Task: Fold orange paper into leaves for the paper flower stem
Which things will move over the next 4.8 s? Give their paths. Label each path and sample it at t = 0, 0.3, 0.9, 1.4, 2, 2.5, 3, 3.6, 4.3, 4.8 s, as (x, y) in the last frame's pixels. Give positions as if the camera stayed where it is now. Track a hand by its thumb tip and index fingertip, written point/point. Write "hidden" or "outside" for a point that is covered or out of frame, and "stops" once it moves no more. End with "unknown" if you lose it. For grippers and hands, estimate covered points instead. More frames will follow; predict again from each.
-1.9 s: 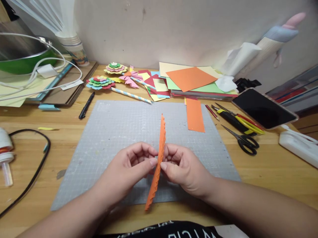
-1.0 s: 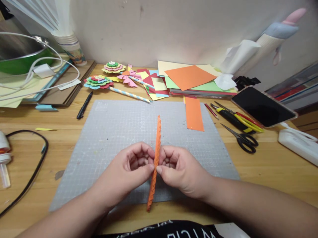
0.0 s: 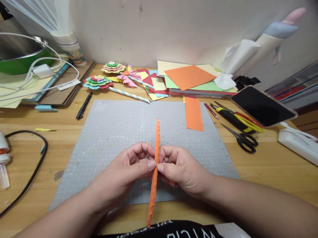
pleated orange paper: (156, 166) (156, 167) (156, 166) (153, 162) (153, 161) (155, 160) (156, 157) (155, 156) (169, 134) (165, 141)
left hand: (158, 161)/(157, 158) (161, 165)/(157, 159) (159, 161)/(157, 158) (157, 157)/(156, 154) (159, 157)/(155, 155) (155, 156)/(155, 153) (157, 162)/(156, 169) (157, 162)/(156, 169) (149, 148)/(146, 159) (141, 141)/(136, 153)
right hand: (153, 170)/(161, 166) (153, 171)/(162, 167) (154, 171)/(162, 167) (154, 161)/(160, 164) (154, 159)/(160, 165) (155, 161)/(158, 163) (156, 155)/(161, 159) (156, 153)/(155, 156) (172, 131)/(169, 132) (169, 137)/(165, 139)

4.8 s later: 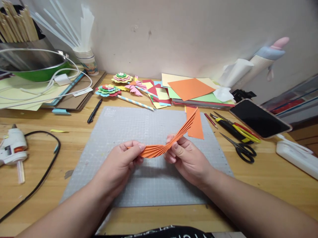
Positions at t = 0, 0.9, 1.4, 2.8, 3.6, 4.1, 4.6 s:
pleated orange paper: (169, 145) (159, 161) (160, 167) (158, 157) (159, 157) (159, 158) (159, 160)
left hand: (147, 144)/(143, 155) (142, 141)/(138, 149) (159, 169)/(155, 175) (156, 163)/(159, 163) (155, 164)/(156, 162) (152, 163)/(159, 162) (152, 165)/(157, 167)
right hand: (172, 142)/(169, 144) (164, 157)/(159, 159) (162, 158)/(158, 163) (161, 153)/(159, 156) (161, 153)/(157, 158) (163, 151)/(157, 156) (161, 153)/(158, 161)

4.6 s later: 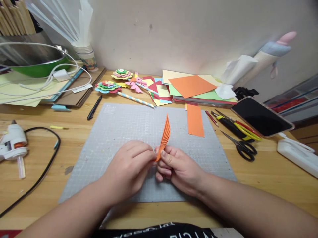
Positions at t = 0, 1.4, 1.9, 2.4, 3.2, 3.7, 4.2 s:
pleated orange paper: (158, 157) (158, 160) (159, 162) (160, 162) (161, 155) (170, 134) (172, 136)
left hand: (152, 162)/(157, 164) (148, 154)/(159, 153) (153, 159)/(156, 157) (153, 158)/(156, 157) (144, 148)/(150, 135) (155, 147)/(154, 144) (134, 108)/(136, 111)
right hand: (160, 150)/(158, 158) (161, 158)/(159, 171) (162, 160)/(163, 173) (164, 161)/(161, 170) (163, 149)/(159, 154) (174, 136)/(166, 134) (173, 139)/(172, 134)

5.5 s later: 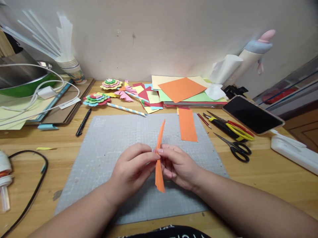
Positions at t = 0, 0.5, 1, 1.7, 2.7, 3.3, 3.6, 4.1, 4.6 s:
pleated orange paper: (158, 156) (155, 154) (154, 154) (157, 157) (155, 158) (156, 166) stops
left hand: (154, 163)/(161, 158) (150, 159)/(154, 150) (154, 153)/(155, 160) (155, 162)/(157, 164) (152, 164)/(154, 168) (154, 183)/(161, 147) (152, 193)/(163, 147) (152, 195)/(160, 146) (161, 193)/(159, 144)
right hand: (157, 149)/(158, 159) (160, 149)/(157, 151) (155, 151)/(151, 151) (155, 161)/(158, 160) (156, 163)/(158, 165) (158, 159)/(160, 164) (157, 162)/(156, 165) (157, 162)/(151, 167) (157, 163)/(152, 168)

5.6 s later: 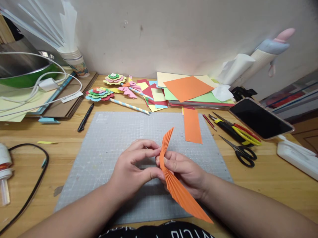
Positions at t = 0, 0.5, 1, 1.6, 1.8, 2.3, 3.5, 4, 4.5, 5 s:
pleated orange paper: (162, 165) (162, 170) (163, 164) (159, 170) (160, 172) (160, 181) (162, 194) (159, 196) (150, 175) (151, 186)
left hand: (168, 175)/(165, 154) (169, 182)/(162, 166) (168, 177)/(160, 156) (170, 185)/(155, 176) (171, 187)/(156, 179) (175, 197)/(153, 191) (173, 197)/(156, 201) (171, 198)/(151, 202) (163, 171)/(146, 183) (169, 186)/(152, 191)
right hand: (164, 159)/(158, 164) (164, 165)/(158, 172) (164, 160)/(159, 165) (162, 166)/(161, 178) (163, 168)/(166, 183) (166, 178)/(168, 193) (166, 191)/(164, 196) (166, 193)/(164, 198) (166, 181)/(153, 159) (191, 207)/(145, 154)

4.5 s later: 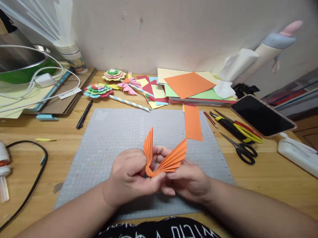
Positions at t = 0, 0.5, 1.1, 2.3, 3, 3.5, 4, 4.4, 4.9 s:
pleated orange paper: (151, 173) (151, 183) (152, 183) (156, 167) (156, 167) (156, 165) (147, 169) (161, 152) (157, 147)
left hand: (164, 168)/(146, 181) (170, 184)/(152, 188) (165, 180)/(149, 188) (166, 173)/(158, 169) (162, 167)/(148, 173) (161, 167)/(148, 172) (156, 163)/(149, 178) (156, 148)/(153, 147) (153, 142)/(150, 144)
right hand: (167, 178)/(153, 157) (193, 205)/(145, 151) (183, 204)/(144, 154) (173, 176)/(159, 147) (171, 153)/(162, 150) (164, 151)/(163, 159) (163, 159)/(162, 154) (171, 140)/(171, 144) (161, 145)/(157, 147)

